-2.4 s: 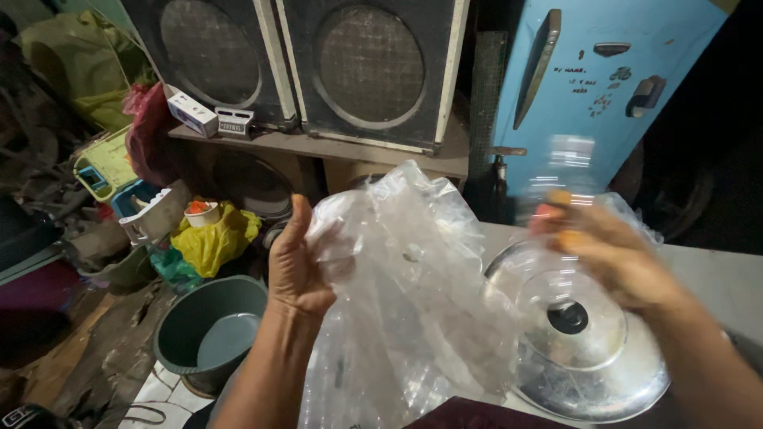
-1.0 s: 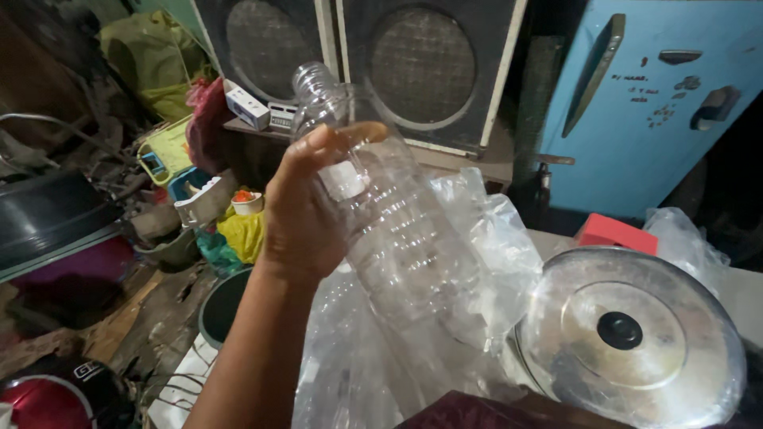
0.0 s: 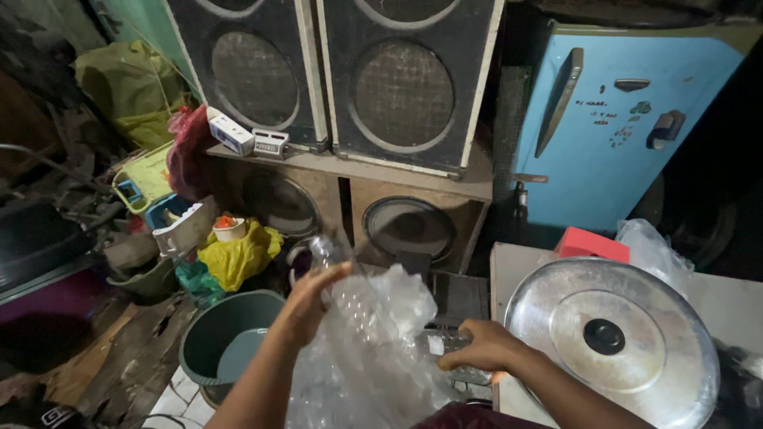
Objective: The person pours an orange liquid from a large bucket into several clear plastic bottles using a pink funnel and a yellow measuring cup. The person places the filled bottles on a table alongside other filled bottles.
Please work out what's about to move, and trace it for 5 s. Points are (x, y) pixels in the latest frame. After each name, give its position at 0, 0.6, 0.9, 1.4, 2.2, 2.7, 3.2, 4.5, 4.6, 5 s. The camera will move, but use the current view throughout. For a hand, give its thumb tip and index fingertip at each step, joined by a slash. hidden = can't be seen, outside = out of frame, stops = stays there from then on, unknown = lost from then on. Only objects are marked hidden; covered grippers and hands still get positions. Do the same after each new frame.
clear plastic bottle: (355, 300) (364, 358) (388, 368) (480, 379) outside outside outside hidden hidden hidden
clear plastic bottle: (451, 352) (448, 351) (442, 314) (563, 340) outside outside outside hidden hidden hidden
left hand: (346, 270)/(345, 267) (378, 341)/(358, 322) (384, 340)/(378, 317) (501, 409)/(475, 313) outside outside outside unknown
right hand: (445, 366)/(461, 343) (446, 360)/(465, 340) (471, 346)/(458, 334) outside/(543, 329) outside outside outside unknown

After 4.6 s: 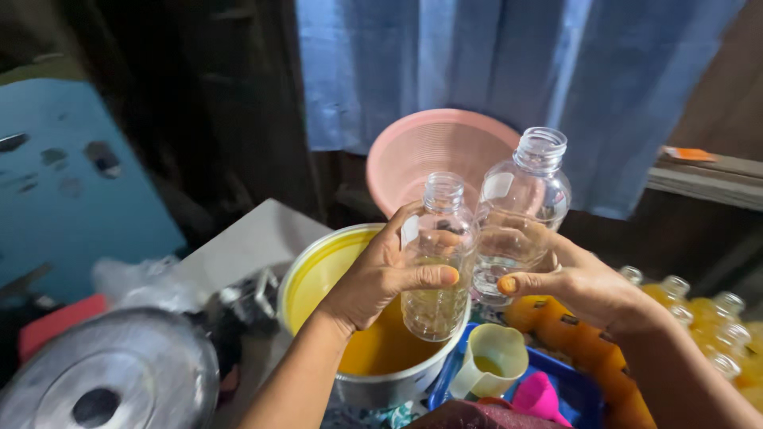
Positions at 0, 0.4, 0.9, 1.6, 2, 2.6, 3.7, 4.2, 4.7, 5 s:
clear plastic bottle: (438, 260) (521, 259) (585, 295) (614, 297) (602, 270) (558, 219) (477, 201) (482, 207) (578, 275) (612, 303)
clear plastic bottle: (520, 218) (618, 245) (708, 302) (713, 330) (675, 294) (562, 282) (495, 286) (504, 295) stops
pink funnel: (538, 398) (538, 398) (538, 398) (538, 398) (538, 398) (538, 398) (538, 398) (538, 398) (538, 398) (614, 370)
left hand: (448, 279)/(446, 208) (530, 279)/(536, 210) (587, 296)/(603, 236) (631, 309)/(656, 251) (618, 279)/(640, 217) (566, 236)/(563, 180) (490, 212)/(468, 167) (498, 217)/(476, 175) (590, 290)/(589, 234) (626, 321)/(624, 266)
right hand: (503, 280)/(494, 219) (617, 296)/(596, 230) (679, 330)/(712, 269) (727, 330)/(751, 282) (693, 305)/(719, 260) (565, 290)/(593, 253) (492, 304)/(517, 270) (512, 302)/(531, 279) (581, 373)/(571, 360) (575, 413)/(580, 405)

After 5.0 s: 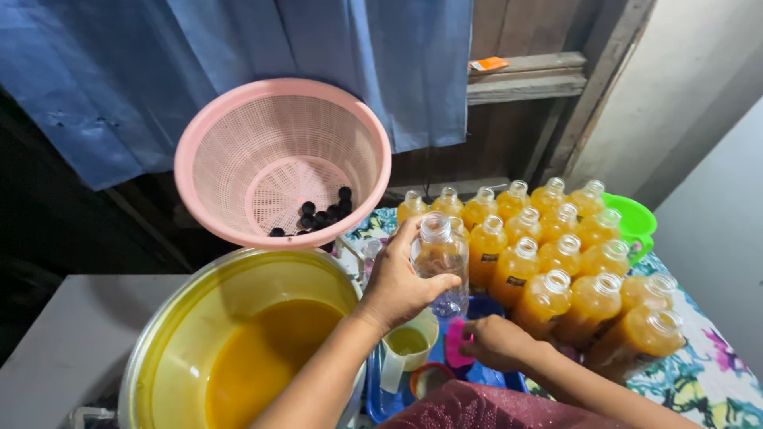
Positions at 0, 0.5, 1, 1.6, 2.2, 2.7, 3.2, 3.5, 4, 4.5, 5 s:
clear plastic bottle: (441, 266) (447, 284) (451, 279) (493, 324) (486, 337) (475, 349) stops
pink funnel: (459, 342) (457, 344) (485, 343) (572, 301) (503, 287) (496, 301) (493, 307) stops
small red strainer: (432, 381) (432, 381) (432, 381) (432, 381) (432, 381) (432, 381) (432, 381) (436, 388) (449, 396) (504, 288) (499, 303)
yellow measuring cup: (409, 338) (409, 338) (409, 338) (409, 338) (409, 338) (409, 338) (415, 326) (408, 332) (408, 333) (411, 332) (420, 311)
left hand: (457, 279)/(438, 224) (463, 293)/(440, 237) (469, 288)/(442, 234) (505, 334)/(494, 284) (503, 353)/(477, 304) (474, 361)/(454, 310) (418, 340)/(406, 310) (414, 384)/(390, 337) (412, 377)/(390, 338) (413, 357)/(402, 326) (415, 336)/(402, 303)
right hand: (463, 352)/(465, 339) (472, 343)/(468, 310) (505, 329)/(500, 326) (596, 282)/(592, 284) (534, 277)/(530, 270) (527, 284)/(528, 279) (528, 316)/(523, 309) (476, 404)/(470, 369) (482, 408)/(483, 397) (563, 319)/(556, 311) (558, 324)/(553, 301)

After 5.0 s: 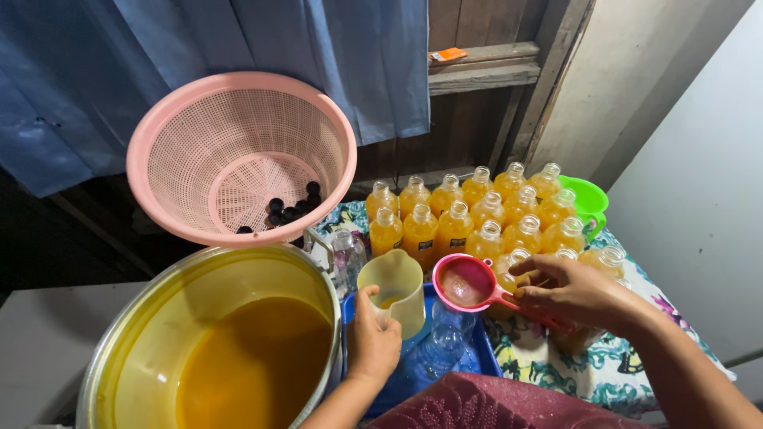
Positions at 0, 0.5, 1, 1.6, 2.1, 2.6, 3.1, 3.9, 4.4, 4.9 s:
yellow measuring cup: (392, 294) (378, 284) (210, 323) (175, 374) (214, 373) (178, 367) stops
large metal pot: (212, 349) (212, 349) (212, 349) (236, 344) (235, 345) (238, 342) (249, 341) (240, 360) (239, 366) (231, 369)
pink plastic colander: (241, 160) (241, 160) (241, 160) (241, 160) (241, 160) (251, 152) (254, 157) (248, 170) (252, 190) (199, 190)
left hand: (389, 319)/(374, 288) (375, 294)/(357, 263) (235, 278)/(215, 270) (216, 349)/(187, 333) (250, 357)/(231, 342) (190, 288)/(154, 260) (128, 324)/(115, 308) (94, 377)/(70, 365) (92, 384)/(64, 372) (76, 403)/(53, 388)
right hand: (519, 296)/(515, 276) (494, 242)/(493, 222) (338, 313)/(349, 289) (324, 329)/(339, 306) (335, 227)/(347, 218) (333, 190)/(335, 200) (322, 202)/(322, 209) (308, 209)/(313, 217) (319, 208)/(316, 216) (287, 266)/(287, 288)

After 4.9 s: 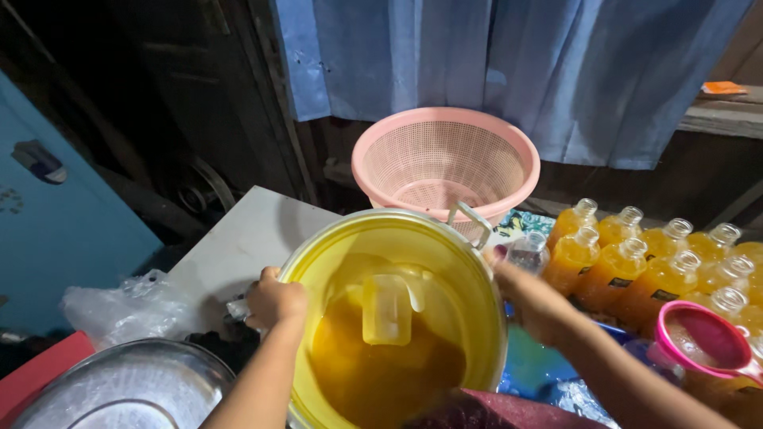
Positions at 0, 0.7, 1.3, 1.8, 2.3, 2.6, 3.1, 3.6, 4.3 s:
large metal pot: (391, 322) (407, 313) (437, 314) (443, 312) (438, 303) (439, 305) (449, 311) (442, 309) (433, 303)
pink plastic colander: (445, 167) (445, 167) (445, 167) (445, 167) (445, 167) (445, 167) (437, 159) (414, 151) (282, 170)
left hand: (289, 291)/(278, 273) (299, 251)/(304, 237) (348, 233)/(353, 225) (380, 210)/(369, 219) (381, 195)/(369, 208) (388, 191)/(375, 206) (404, 178)/(406, 192) (383, 178)/(385, 183) (276, 224)/(277, 226)
right hand: (492, 254)/(471, 274) (499, 341)/(496, 327) (526, 361)/(525, 345) (523, 365)/(522, 355) (516, 358)/(516, 350) (517, 375)/(517, 367) (532, 394)/(532, 379) (531, 392)/(527, 378) (522, 377)/(520, 366)

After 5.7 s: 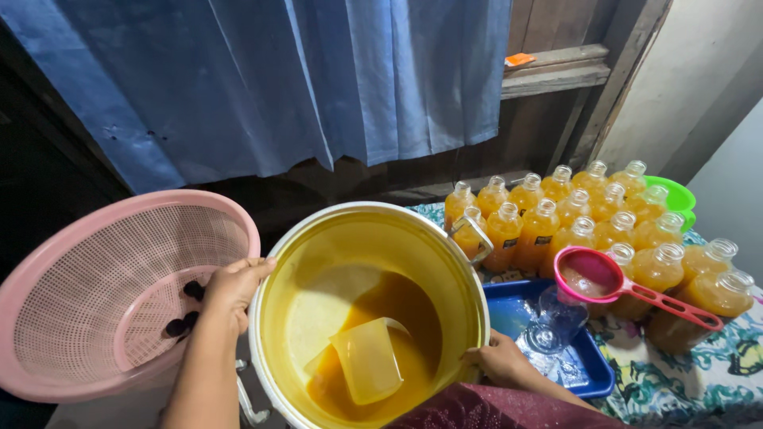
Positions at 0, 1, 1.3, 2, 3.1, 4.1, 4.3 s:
large metal pot: (370, 319) (340, 327) (327, 326) (344, 325) (346, 321) (339, 319) (344, 315)
left hand: (274, 259)/(276, 263) (271, 237)/(249, 227) (351, 242)/(343, 231) (308, 247)/(291, 216) (332, 260)/(307, 206) (480, 392)/(445, 325) (477, 394)/(448, 328)
right hand: (467, 354)/(463, 344) (434, 352)/(429, 341) (432, 349)/(426, 335) (438, 344)/(435, 341) (491, 335)/(498, 317) (450, 350)/(446, 338) (490, 343)/(477, 308)

